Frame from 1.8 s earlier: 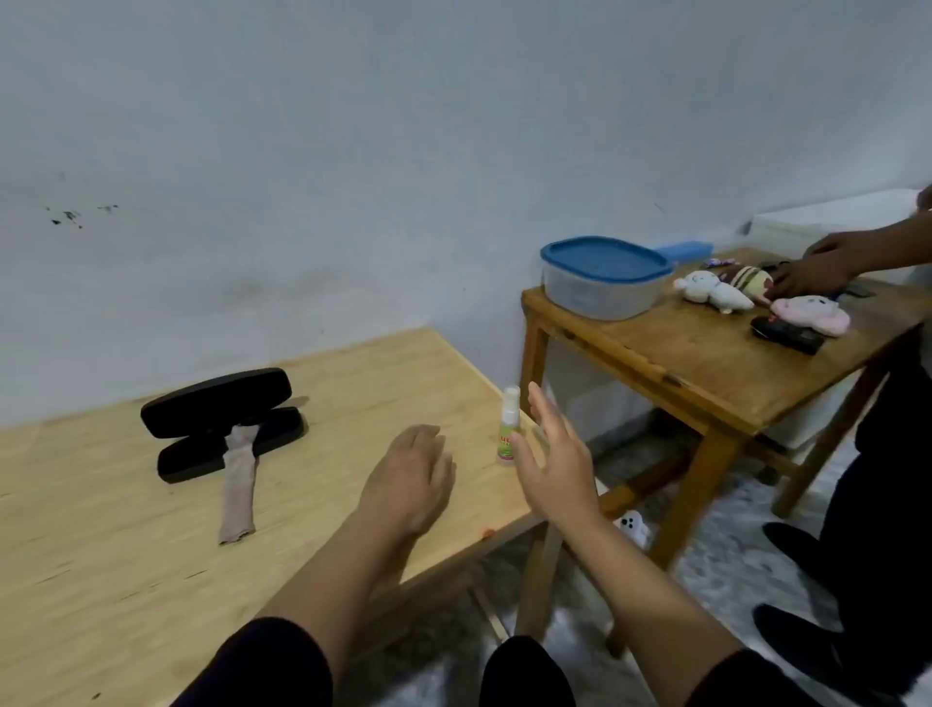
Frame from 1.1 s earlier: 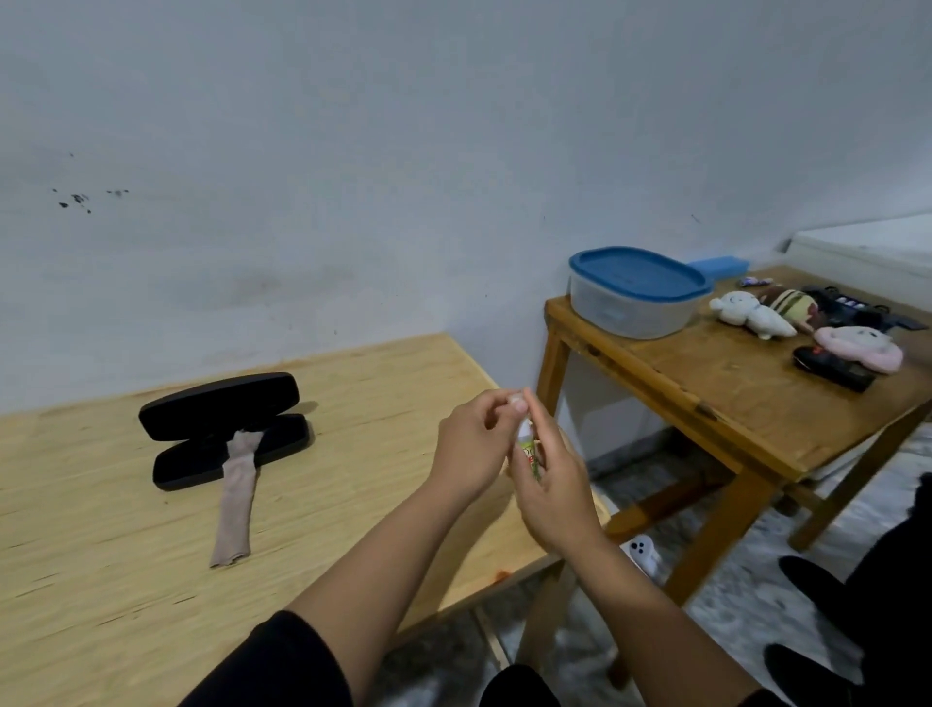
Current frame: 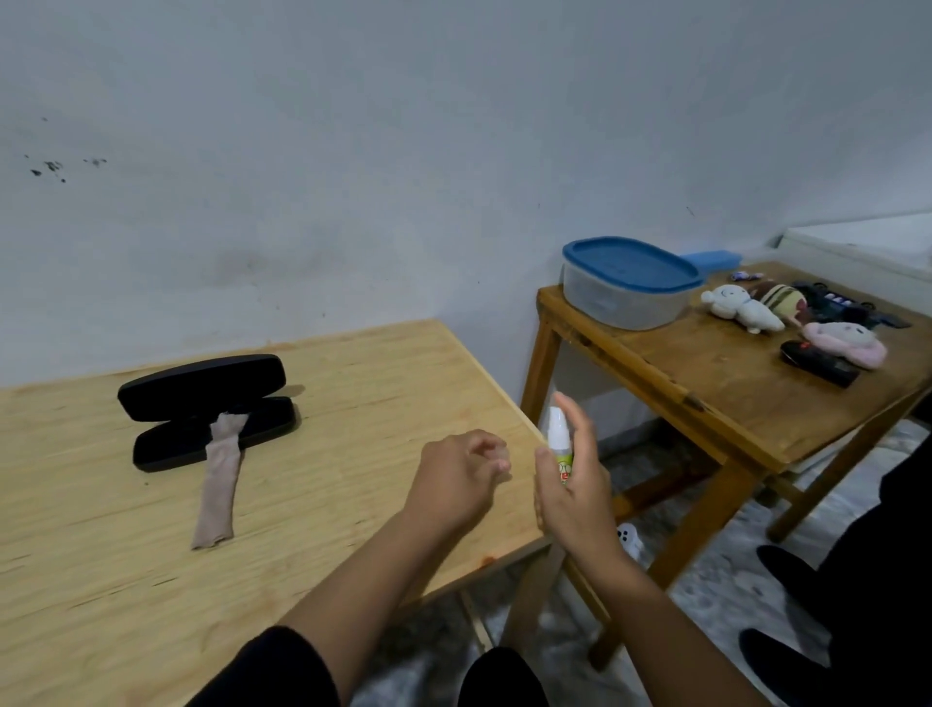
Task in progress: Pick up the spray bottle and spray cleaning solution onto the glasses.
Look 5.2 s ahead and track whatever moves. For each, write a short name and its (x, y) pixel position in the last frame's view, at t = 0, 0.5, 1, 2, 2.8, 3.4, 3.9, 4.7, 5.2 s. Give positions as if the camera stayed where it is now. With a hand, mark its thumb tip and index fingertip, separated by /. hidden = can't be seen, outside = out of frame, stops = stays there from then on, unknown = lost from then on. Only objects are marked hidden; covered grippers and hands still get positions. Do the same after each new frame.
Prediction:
small spray bottle with green label: (561, 446) (558, 447) (499, 405) outside outside outside outside outside outside
left hand: (508, 456)/(508, 444) (509, 475)/(500, 446) (389, 401)/(365, 397) outside outside outside outside outside outside
right hand: (533, 439)/(546, 393) (536, 446)/(543, 402) (479, 404)/(483, 356) outside outside outside outside outside outside

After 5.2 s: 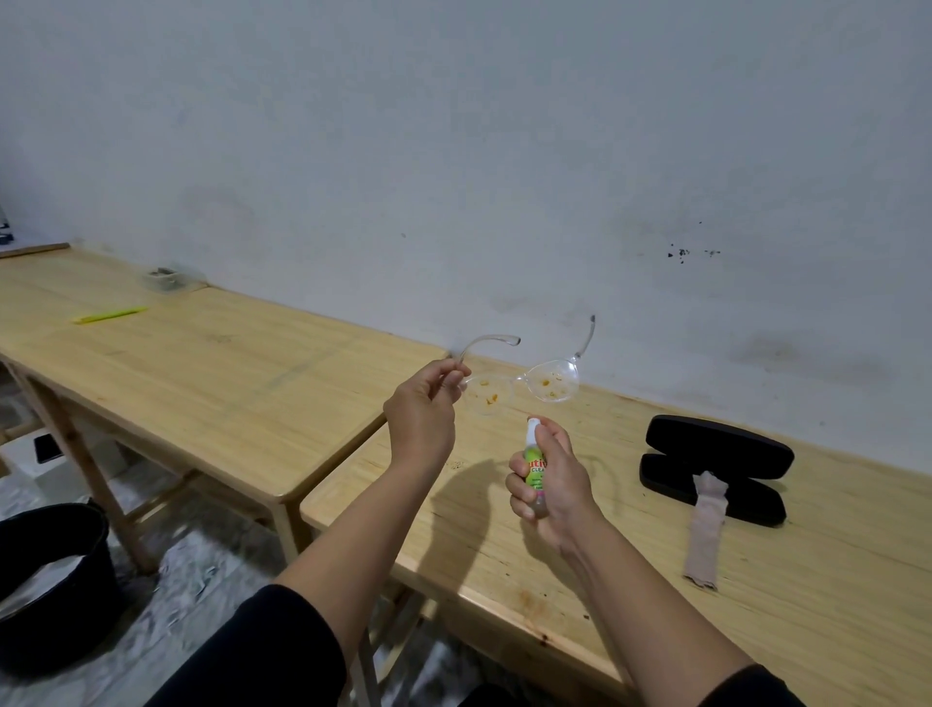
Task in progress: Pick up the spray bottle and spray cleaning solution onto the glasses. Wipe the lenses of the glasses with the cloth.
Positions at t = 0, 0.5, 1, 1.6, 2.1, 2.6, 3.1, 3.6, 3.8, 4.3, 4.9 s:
small spray bottle with green label: (534, 465) (559, 469) (909, 527) outside outside outside stops
clear-framed glasses: (520, 380) (547, 384) (703, 416) outside outside outside (750, 446) (595, 421) (579, 422) (579, 424) (593, 437)
left hand: (452, 370)/(465, 367) (476, 371)/(493, 366) (624, 391)/(645, 393) (864, 481)/(891, 495) (899, 499)/outside (859, 467)/(887, 476) (678, 416)/(694, 420) (534, 402)/(546, 401) (521, 405)/(532, 403) (521, 408)/(532, 407) (537, 416)/(550, 418)
right hand: (533, 428)/(522, 418) (555, 443)/(553, 414) (909, 508)/(921, 457) outside outside outside outside (717, 492)/(709, 468) (696, 484)/(683, 470) (694, 477)/(675, 467) (688, 541)/(685, 531)

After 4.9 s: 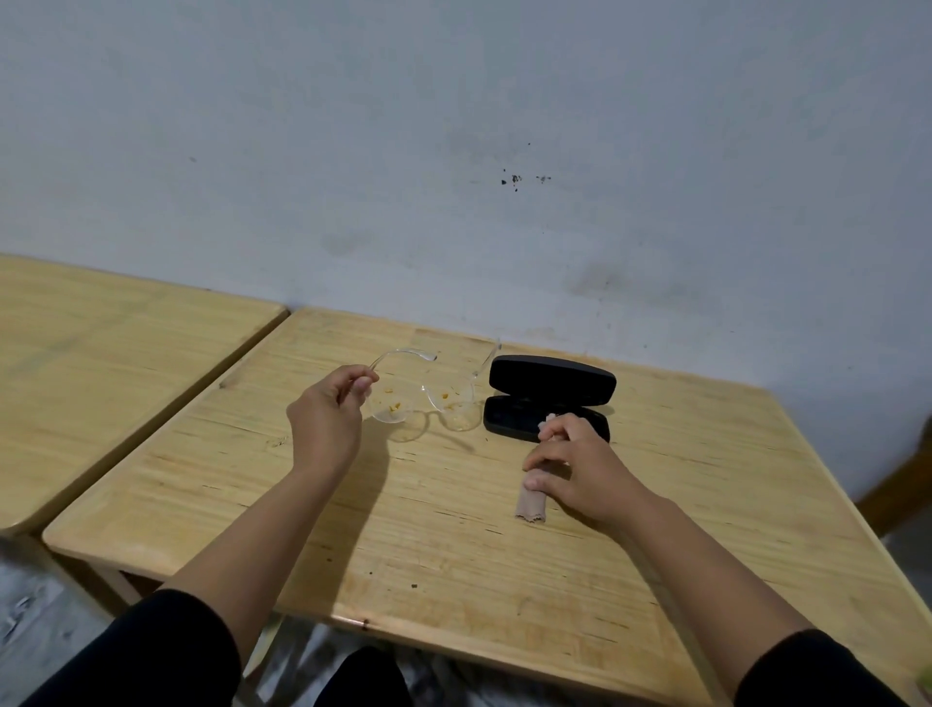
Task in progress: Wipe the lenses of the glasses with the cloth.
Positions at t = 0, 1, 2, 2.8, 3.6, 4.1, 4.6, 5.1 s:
clear-framed glasses: (424, 391) (497, 431) (505, 432) (484, 435) (495, 423) (494, 415) (490, 421) (529, 420)
pinkish-beige cleaning cloth: (534, 484) (528, 425) (525, 432) (503, 463) (531, 426) (519, 415) (513, 458) (549, 406)
left hand: (362, 375)/(377, 376) (440, 412)/(454, 413) (445, 409)/(460, 410) (424, 401)/(439, 405) (429, 409)/(442, 401) (439, 407)/(455, 398) (422, 397)/(438, 392) (462, 422)/(476, 417)
right hand: (525, 481)/(523, 471) (548, 420)/(551, 424) (536, 436)/(539, 425) (518, 457)/(504, 453) (549, 427)/(543, 416) (532, 423)/(525, 407) (534, 447)/(518, 450) (566, 415)/(561, 395)

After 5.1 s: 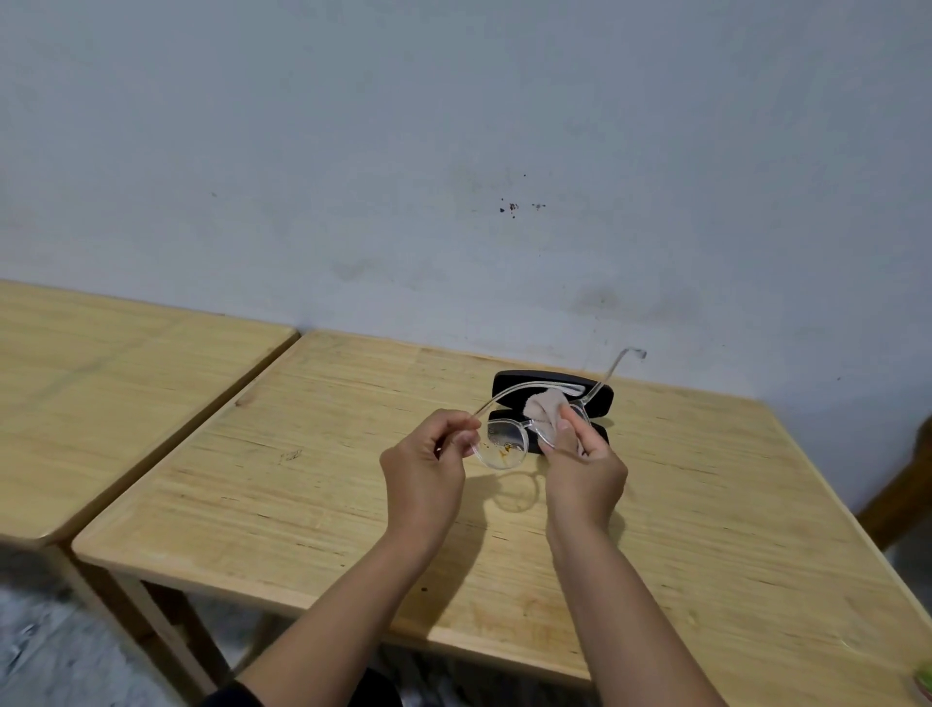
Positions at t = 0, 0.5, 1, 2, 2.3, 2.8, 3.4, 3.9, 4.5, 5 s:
clear-framed glasses: (530, 427) (497, 423) (518, 426) (499, 422) (514, 411) (536, 416) (528, 417) (556, 415) (534, 423) (535, 415)
pinkish-beige cleaning cloth: (548, 413) (519, 436) (548, 416) (536, 431) (500, 426) (508, 418) (478, 442) (519, 440) (481, 446) (497, 436)
left hand: (467, 431)/(480, 425) (439, 418)/(451, 412) (455, 426)/(466, 422) (438, 412)/(445, 402) (451, 414)/(461, 405) (488, 427)/(495, 421) (462, 418)/(470, 410) (499, 438)/(513, 432) (475, 426)/(486, 422) (479, 428)/(492, 423)
right hand: (565, 423)/(560, 405) (545, 435)/(528, 440) (576, 425)/(567, 406) (562, 431)/(548, 426) (525, 435)/(517, 423) (515, 431)/(514, 412) (497, 438)/(477, 439) (536, 432)/(530, 412) (492, 439)/(485, 429) (508, 432)/(512, 417)

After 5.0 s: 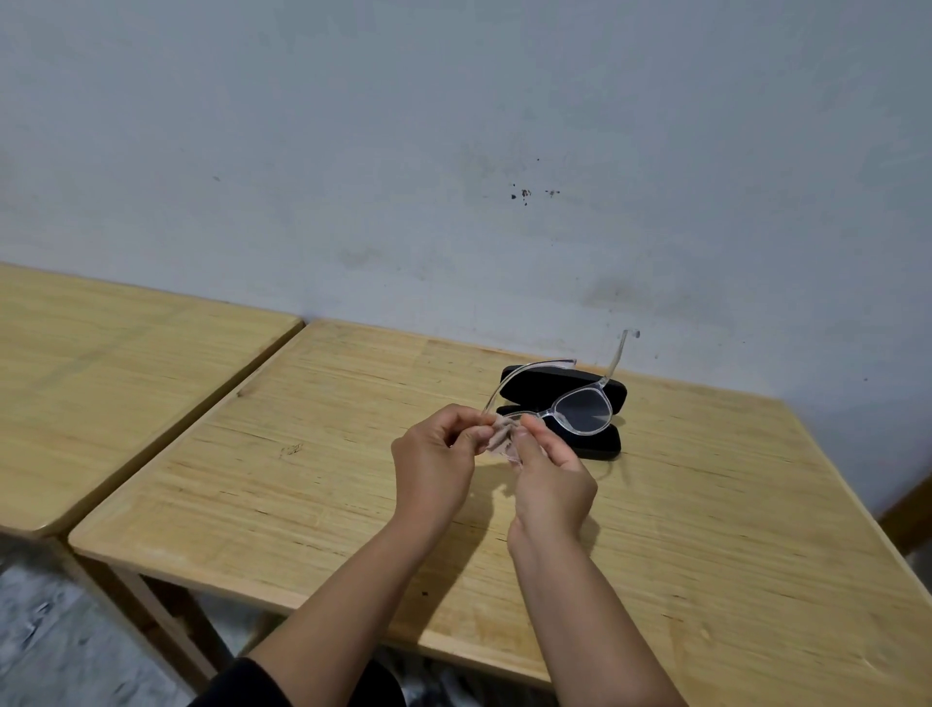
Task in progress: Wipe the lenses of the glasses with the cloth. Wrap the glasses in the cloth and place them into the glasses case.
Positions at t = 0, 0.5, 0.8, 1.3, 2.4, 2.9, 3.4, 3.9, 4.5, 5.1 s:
clear-framed glasses: (545, 415) (550, 410) (544, 412) (551, 396) (545, 408) (541, 412) (394, 377) (275, 447) (298, 443) (298, 443)
pinkish-beige cleaning cloth: (504, 436) (499, 438) (482, 434) (532, 415) (520, 430) (498, 457) (465, 477) (446, 495) (451, 495) (534, 481)
left hand: (485, 427)/(499, 423) (490, 425)/(500, 417) (480, 416)/(488, 414) (496, 431)/(508, 428) (483, 428)/(496, 425) (467, 423)/(482, 418) (299, 397)/(310, 383) (198, 454)/(214, 434) (218, 463)/(223, 422) (522, 453)/(525, 447)
right hand: (515, 432)/(520, 416) (503, 426)/(494, 413) (487, 433)/(488, 429) (549, 415)/(544, 398) (541, 428)/(530, 413) (497, 435)/(482, 424) (475, 464)/(459, 463) (451, 485)/(436, 483) (456, 484)/(442, 477) (526, 466)/(529, 443)

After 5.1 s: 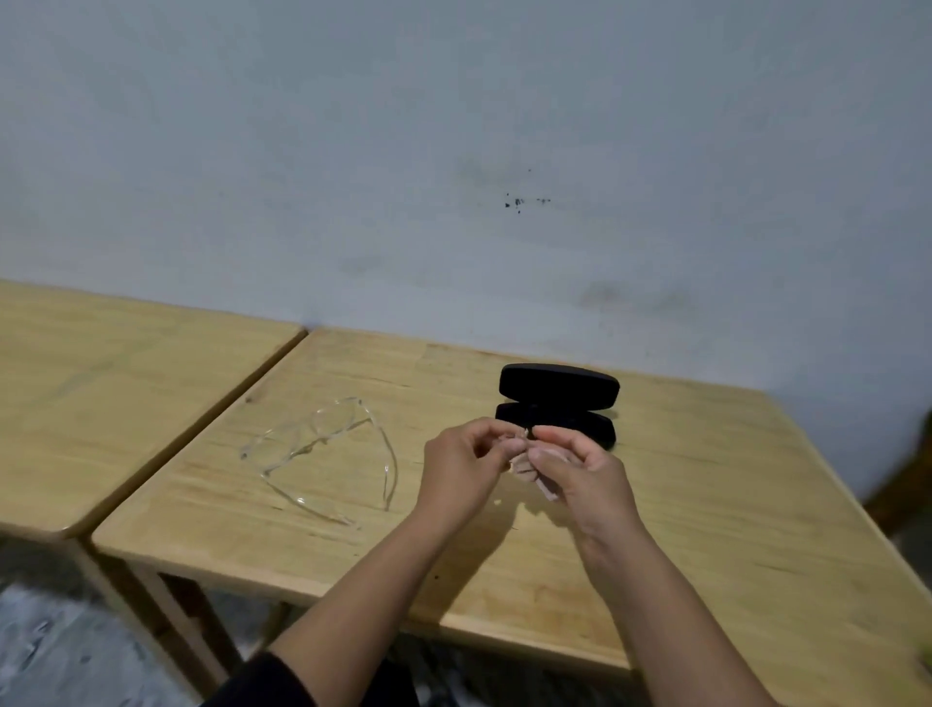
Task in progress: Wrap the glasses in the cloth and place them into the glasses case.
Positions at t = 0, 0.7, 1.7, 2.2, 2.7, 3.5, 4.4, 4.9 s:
pinkish-beige cleaning cloth: (536, 466) (561, 476) (660, 443) (636, 476) (638, 466) (609, 415) (581, 535) (575, 525)
left hand: (524, 441)/(526, 435) (567, 409)/(573, 407) (601, 426)/(598, 406) (661, 454)/(656, 431) (581, 428)/(570, 427) (549, 362)/(563, 358) (532, 508)/(536, 494) (542, 486)/(533, 454)
right hand: (527, 453)/(529, 432) (577, 412)/(573, 408) (679, 384)/(681, 381) (680, 408)/(682, 406) (696, 414)/(695, 412) (706, 388)/(707, 380) (682, 529)/(664, 516) (620, 486)/(612, 485)

